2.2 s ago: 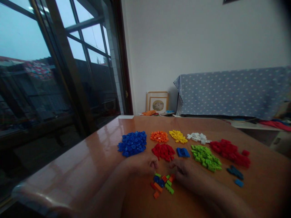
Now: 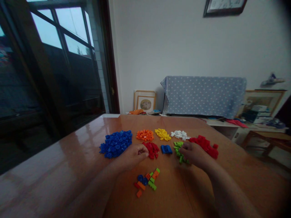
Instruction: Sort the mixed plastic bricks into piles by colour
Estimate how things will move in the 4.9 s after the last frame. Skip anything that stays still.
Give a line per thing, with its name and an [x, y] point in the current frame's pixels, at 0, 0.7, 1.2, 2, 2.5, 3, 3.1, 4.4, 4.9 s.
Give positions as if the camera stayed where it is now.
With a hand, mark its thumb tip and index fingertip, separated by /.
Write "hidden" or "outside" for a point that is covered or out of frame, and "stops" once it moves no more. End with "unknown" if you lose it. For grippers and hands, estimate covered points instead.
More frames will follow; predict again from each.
left hand: [148, 155]/[148, 157] [146, 164]/[148, 164] [147, 185]/[146, 176] [127, 148]/[127, 150] [114, 140]/[115, 143] [140, 182]/[139, 175] [139, 181]/[138, 176] [140, 153]/[141, 154] [142, 176]/[147, 173]
right hand: [181, 151]/[183, 154] [170, 165]/[168, 166] [164, 169]/[162, 171] [163, 169]/[162, 171] [164, 169]/[163, 171] [163, 169]/[162, 171] [163, 169]/[162, 171] [163, 171]/[158, 172] [164, 173]/[158, 174]

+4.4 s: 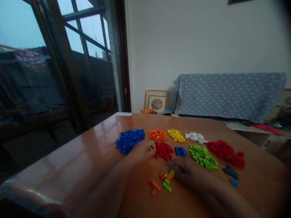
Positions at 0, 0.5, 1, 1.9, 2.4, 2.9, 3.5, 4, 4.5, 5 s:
left hand: [154, 152]/[155, 153] [156, 175]/[162, 172] [159, 183]/[163, 175] [147, 142]/[151, 140] [151, 133]/[153, 133] [156, 131]/[157, 129] [156, 167]/[159, 164] [158, 190]/[160, 187] [158, 149]/[157, 150] [161, 133]/[160, 132]

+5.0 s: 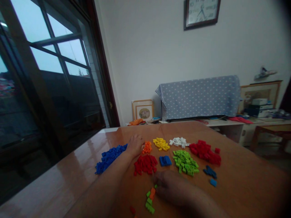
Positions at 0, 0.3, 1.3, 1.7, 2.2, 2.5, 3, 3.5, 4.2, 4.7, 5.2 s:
small red brick: [133, 210] [133, 210] [134, 211] [142, 177] [146, 174] [146, 175] [148, 174] hidden hidden hidden hidden
left hand: [145, 146]/[144, 145] [143, 145]/[144, 143] [135, 216]/[136, 214] [142, 176]/[141, 175] [142, 175]/[143, 173] [144, 178]/[144, 176] [144, 176]/[144, 177] [140, 168]/[139, 170] [140, 170]/[140, 172] [142, 179]/[143, 180] [145, 185]/[146, 186]
right hand: [163, 189]/[160, 191] [163, 190]/[158, 191] [161, 191]/[156, 190] [162, 181]/[158, 183] [152, 181]/[151, 182] [151, 180]/[151, 184] [154, 178]/[152, 180] [156, 170]/[157, 171] [159, 180]/[154, 181] [158, 198]/[154, 198] [158, 194]/[156, 194]

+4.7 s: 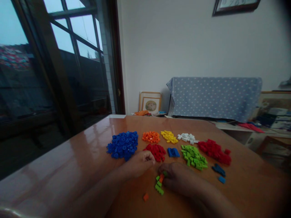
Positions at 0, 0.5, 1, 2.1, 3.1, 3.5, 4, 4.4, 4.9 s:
small orange brick: [162, 176] [164, 175] [167, 166] [156, 157] hidden hidden hidden hidden hidden
left hand: [154, 164]/[154, 165] [157, 169]/[157, 170] [159, 180]/[166, 181] [157, 159]/[157, 154] [155, 138]/[156, 137] [151, 135]/[153, 135] [155, 162]/[158, 162] [168, 196]/[169, 190] [156, 144]/[156, 143]
right hand: [168, 182]/[163, 181] [168, 179]/[165, 178] [172, 172]/[166, 170] [167, 166]/[162, 158] [172, 157]/[170, 159] [172, 157]/[169, 158] [173, 158]/[169, 159] [172, 158]/[170, 161] [173, 156]/[169, 157]

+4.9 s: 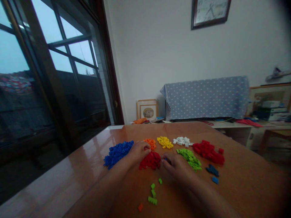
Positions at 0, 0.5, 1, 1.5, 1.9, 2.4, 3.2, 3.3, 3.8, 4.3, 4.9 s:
small orange brick: [140, 207] [140, 207] [140, 207] [143, 162] [144, 143] hidden hidden hidden hidden hidden hidden
small green brick: [153, 186] [153, 186] [153, 186] [153, 186] [153, 186] [153, 186] [153, 186] [153, 186] hidden hidden [156, 169]
left hand: [150, 151]/[150, 151] [147, 143]/[148, 140] [145, 176]/[145, 177] [138, 199]/[141, 195] [143, 149]/[144, 148] [146, 141]/[147, 142] [150, 180]/[151, 184] [152, 181]/[153, 184] [154, 185]/[154, 186] [150, 185]/[153, 185] [154, 168]/[154, 166]
right hand: [165, 162]/[162, 163] [165, 161]/[163, 164] [164, 165]/[162, 167] [164, 165]/[162, 167] [164, 163]/[163, 165] [166, 162]/[164, 164] [166, 180]/[163, 181] [171, 173]/[168, 172] [189, 161]/[186, 159] [177, 157]/[176, 159] [157, 174]/[154, 172]

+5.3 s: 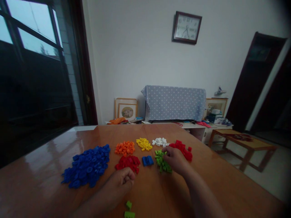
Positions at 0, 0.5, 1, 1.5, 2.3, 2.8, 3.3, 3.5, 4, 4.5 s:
small green brick: [129, 205] [129, 205] [129, 205] [132, 201] [138, 195] [138, 196] [163, 156] [165, 155] hidden hidden
long green brick: [130, 214] [130, 214] [130, 214] [131, 205] [133, 192] [132, 188] [132, 184] [132, 179] [136, 179] [137, 180]
left hand: [133, 182]/[133, 183] [130, 187]/[131, 188] outside/[131, 204] [137, 206]/[134, 201] [131, 198]/[135, 195] [133, 198]/[137, 196] [133, 188]/[133, 186] [131, 181]/[133, 181] [133, 183]/[138, 183] [135, 182]/[138, 185]
right hand: [166, 157]/[162, 154] [168, 159]/[165, 155] [148, 176]/[146, 179] [144, 185]/[139, 187] [146, 196]/[140, 197] [144, 203]/[141, 203] [163, 160]/[161, 157] [166, 159]/[165, 156] [167, 158]/[166, 155] [168, 158]/[167, 154]

